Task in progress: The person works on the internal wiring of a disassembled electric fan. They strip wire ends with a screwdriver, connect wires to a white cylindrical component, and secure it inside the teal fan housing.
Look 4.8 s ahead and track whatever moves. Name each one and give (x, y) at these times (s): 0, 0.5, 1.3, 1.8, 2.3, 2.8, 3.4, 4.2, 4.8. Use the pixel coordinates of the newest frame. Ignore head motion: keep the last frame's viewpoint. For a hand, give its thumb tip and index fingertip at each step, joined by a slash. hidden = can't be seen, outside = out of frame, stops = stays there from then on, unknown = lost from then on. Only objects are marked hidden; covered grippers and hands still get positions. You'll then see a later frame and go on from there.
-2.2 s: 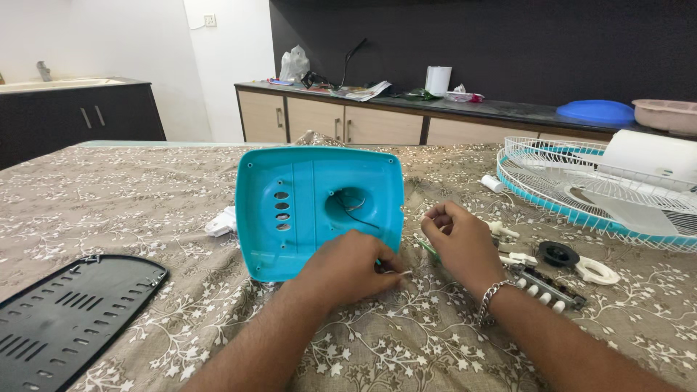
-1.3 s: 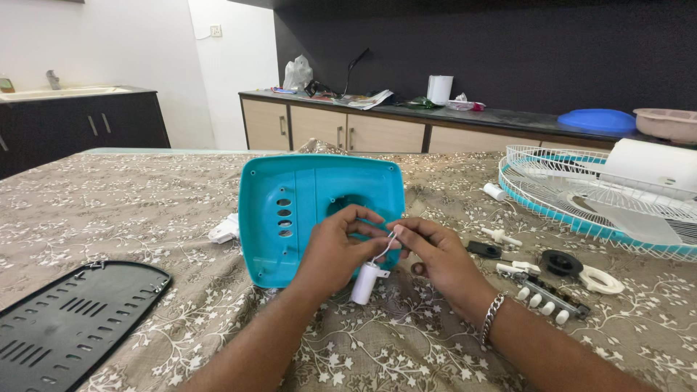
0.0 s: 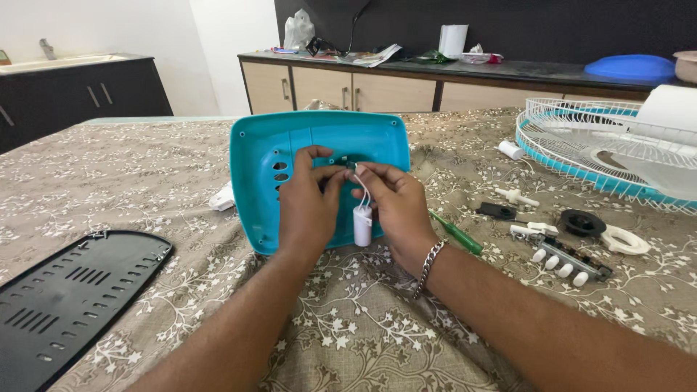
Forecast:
white cylindrical capacitor with wires: (363, 225) (365, 228) (355, 240) (355, 239) (351, 238) (353, 235) (355, 234) (348, 232) (357, 240)
left hand: (342, 172)/(325, 155) (345, 179)/(335, 158) (337, 179)/(342, 169) (342, 183)/(338, 162) (339, 182)/(326, 160) (341, 185)/(323, 154) (336, 182)/(316, 160) (339, 173)/(309, 147) (349, 174)/(332, 150)
right hand: (363, 172)/(354, 170) (362, 174)/(354, 175) (353, 182)/(346, 192) (354, 180)/(347, 189) (353, 180)/(344, 190) (353, 175)/(352, 185) (355, 175)/(347, 178) stops

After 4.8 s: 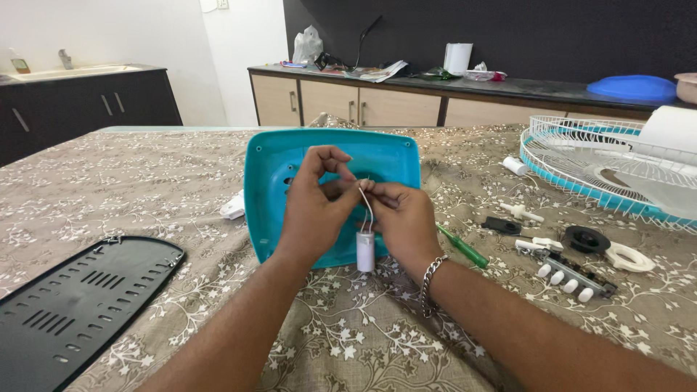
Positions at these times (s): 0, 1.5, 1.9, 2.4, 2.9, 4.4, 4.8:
white cylindrical capacitor with wires: (366, 250) (345, 251) (354, 255) (350, 259) (356, 263) (367, 256) (371, 254)
left hand: (361, 186)/(344, 162) (346, 197)/(347, 186) (351, 197)/(353, 190) (349, 196)/(353, 182) (347, 199)/(354, 190) (348, 198)/(346, 194) (342, 200)/(341, 182)
right hand: (366, 193)/(358, 189) (369, 193)/(362, 195) (369, 192)/(359, 196) (364, 196)/(353, 200) (360, 201)/(350, 204) (367, 195)/(361, 189) (366, 195)/(359, 191)

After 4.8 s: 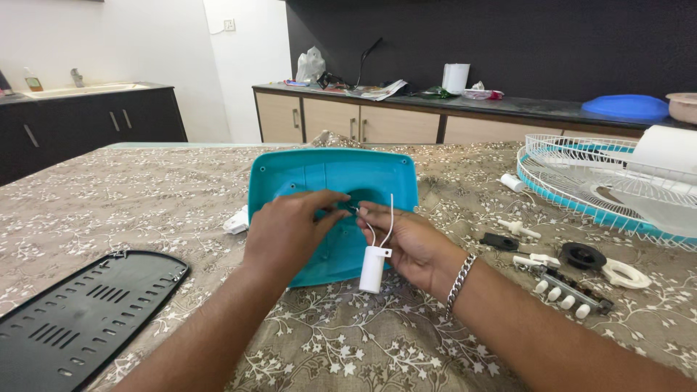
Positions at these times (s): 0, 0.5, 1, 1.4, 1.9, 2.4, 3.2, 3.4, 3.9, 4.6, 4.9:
left hand: (345, 216)/(343, 199) (347, 218)/(350, 221) (342, 224)/(344, 204) (343, 219)/(345, 221) (339, 217)/(337, 198) (340, 219)/(341, 214) (345, 226)/(349, 209) (342, 223)/(347, 213) (342, 220)/(351, 223) (344, 220)/(347, 213) (346, 216)/(351, 220)

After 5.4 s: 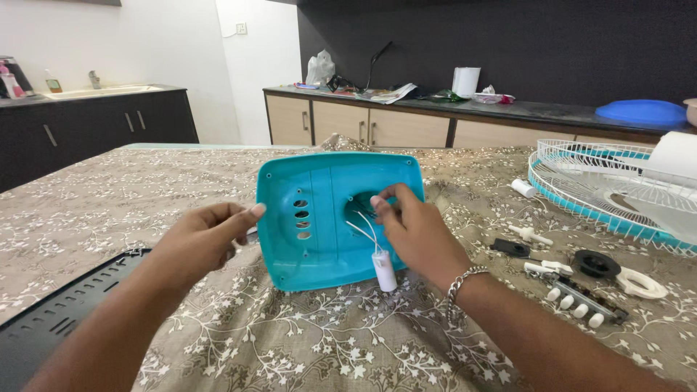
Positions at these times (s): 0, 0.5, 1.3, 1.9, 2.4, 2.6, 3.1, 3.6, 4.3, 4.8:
white cylindrical capacitor with wires: (384, 271) (365, 265) (385, 236) (358, 225) (351, 223) (350, 222) (349, 216) (352, 213) stops
left hand: (264, 209)/(255, 238) (282, 242)/(261, 222) (396, 260)/(380, 223) (362, 232)/(350, 222) (358, 230)/(340, 215) (358, 228)/(350, 196) (355, 221)/(352, 199) (356, 206)/(339, 208) (355, 206)/(344, 189) (352, 199)/(348, 190)
right hand: (376, 202)/(382, 201) (362, 294)/(385, 254) (394, 234)/(384, 224) (397, 230)/(387, 199) (378, 236)/(376, 222) (378, 234)/(373, 218) (370, 221)/(364, 198) (356, 250)/(378, 216) (369, 234)/(369, 208) (423, 193)/(433, 186)

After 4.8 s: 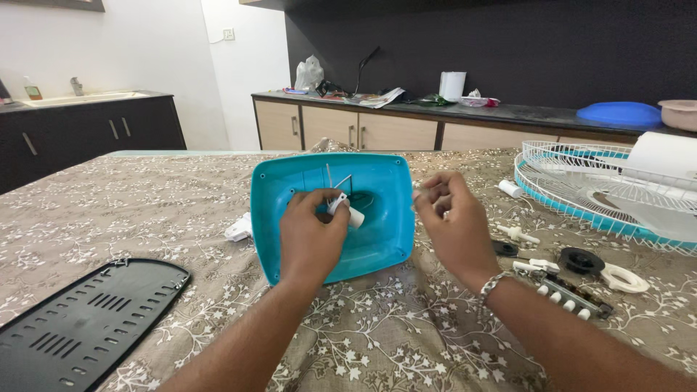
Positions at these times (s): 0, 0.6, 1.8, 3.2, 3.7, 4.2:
small white T-shaped plastic part: (543, 265) hidden hidden (554, 256) (564, 258) hidden
right hand: (414, 196)/(424, 189) (511, 264)/(508, 257) (549, 259)/(548, 275) (566, 262)/(556, 255) (544, 273)/(540, 265) (540, 254)/(535, 252)

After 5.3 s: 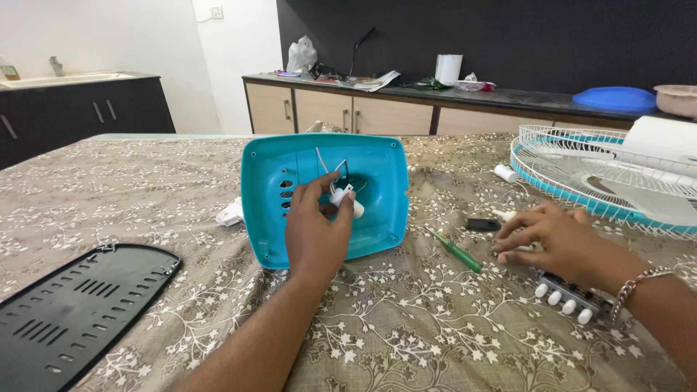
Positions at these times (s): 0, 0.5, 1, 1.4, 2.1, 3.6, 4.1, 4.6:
white cylindrical capacitor with wires: (350, 204) (349, 201) (336, 198) (340, 201) (340, 207) (352, 196) stops
teal fan base housing: (325, 199) (325, 199) (325, 199) (327, 200) (338, 202) stops
small metal screw: hidden hidden (431, 200) (360, 180) (351, 201) hidden (349, 181) (347, 180)
left hand: (352, 196)/(338, 175) (348, 194)/(336, 172) (334, 188)/(329, 179) (337, 197)/(328, 186) (345, 201)/(338, 191) (337, 212)/(341, 179) stops
right hand: (507, 264)/(497, 258) (505, 247)/(500, 248) (446, 206)/(429, 195) (367, 183)/(371, 184) (355, 209)/(355, 203) (354, 216)/(361, 193) (363, 177)/(356, 180) (357, 182)/(349, 182)

